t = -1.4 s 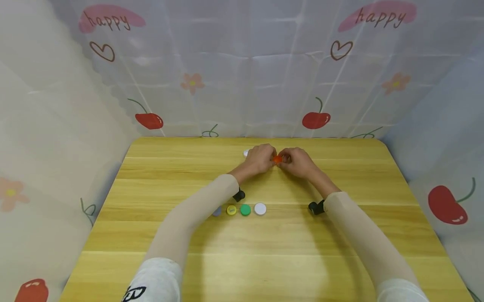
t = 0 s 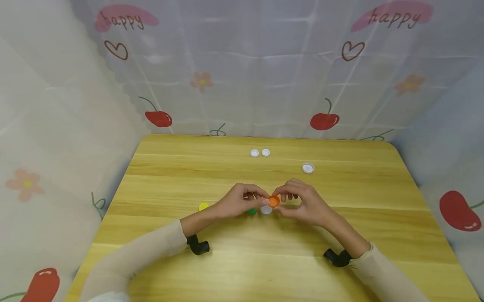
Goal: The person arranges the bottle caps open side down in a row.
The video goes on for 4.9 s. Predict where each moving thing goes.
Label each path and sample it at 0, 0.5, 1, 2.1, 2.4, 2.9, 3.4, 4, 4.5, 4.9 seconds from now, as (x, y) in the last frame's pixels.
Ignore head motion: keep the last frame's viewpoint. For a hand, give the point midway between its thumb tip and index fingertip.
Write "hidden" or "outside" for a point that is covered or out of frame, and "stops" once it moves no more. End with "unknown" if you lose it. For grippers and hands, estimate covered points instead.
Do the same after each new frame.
orange bottle cap: (274, 201) (271, 202) (268, 202) (276, 206) (280, 208) stops
left hand: (270, 202) (267, 203) (266, 202) (275, 208) (279, 210) (279, 210) (292, 194) (307, 164) (308, 168) (301, 176)
right hand: (277, 204) (275, 205) (274, 203) (281, 209) (283, 211) (284, 210) (299, 197) (314, 170) (312, 170) (305, 178)

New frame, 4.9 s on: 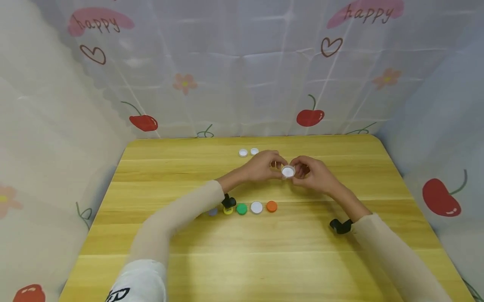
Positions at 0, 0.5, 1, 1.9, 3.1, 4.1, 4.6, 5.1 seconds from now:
large white cap with clear rim: (288, 171) (269, 194) (265, 197) (255, 187) (266, 197) (286, 205) stops
left hand: (289, 173) (270, 196) (261, 196) (250, 188) (265, 199) (284, 208) (259, 177) (240, 154)
right hand: (293, 174) (273, 197) (270, 200) (265, 190) (271, 200) (289, 208) (276, 184) (252, 153)

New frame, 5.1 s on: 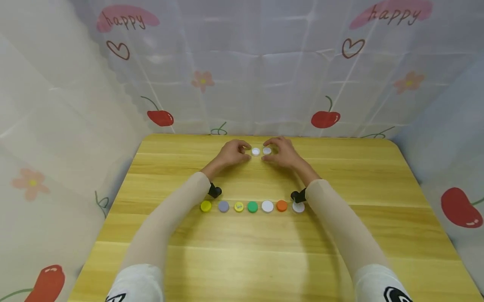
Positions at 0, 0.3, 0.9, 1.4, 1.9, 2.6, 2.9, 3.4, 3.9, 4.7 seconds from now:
small white cap with reddish logo: (256, 151) (255, 151) (257, 154) (262, 173) (265, 186) (263, 188) (265, 192) (268, 190) (270, 191) (312, 205)
left hand: (253, 153) (256, 153) (257, 155) (262, 175) (261, 184) (261, 191) (262, 191) (265, 193) (270, 194) (311, 206)
right hand: (265, 152) (259, 152) (260, 155) (266, 175) (268, 189) (270, 187) (269, 190) (273, 191) (275, 192) (315, 207)

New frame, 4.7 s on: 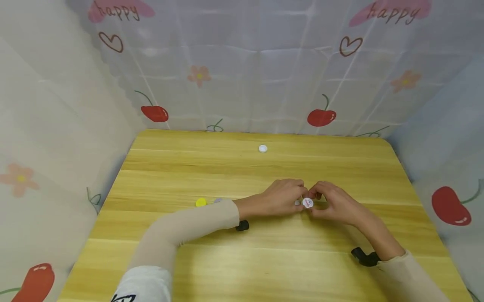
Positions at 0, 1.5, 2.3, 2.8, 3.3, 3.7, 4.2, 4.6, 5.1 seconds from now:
small white cap with dark print: (262, 148) (262, 148) (263, 149) (265, 169) (269, 195) stops
left hand: (307, 204) (260, 150) (263, 151) (266, 170) (268, 196) stops
right hand: (311, 205) (274, 160) (267, 151) (271, 171) (273, 197) (275, 197) (272, 199) (276, 190) (273, 196)

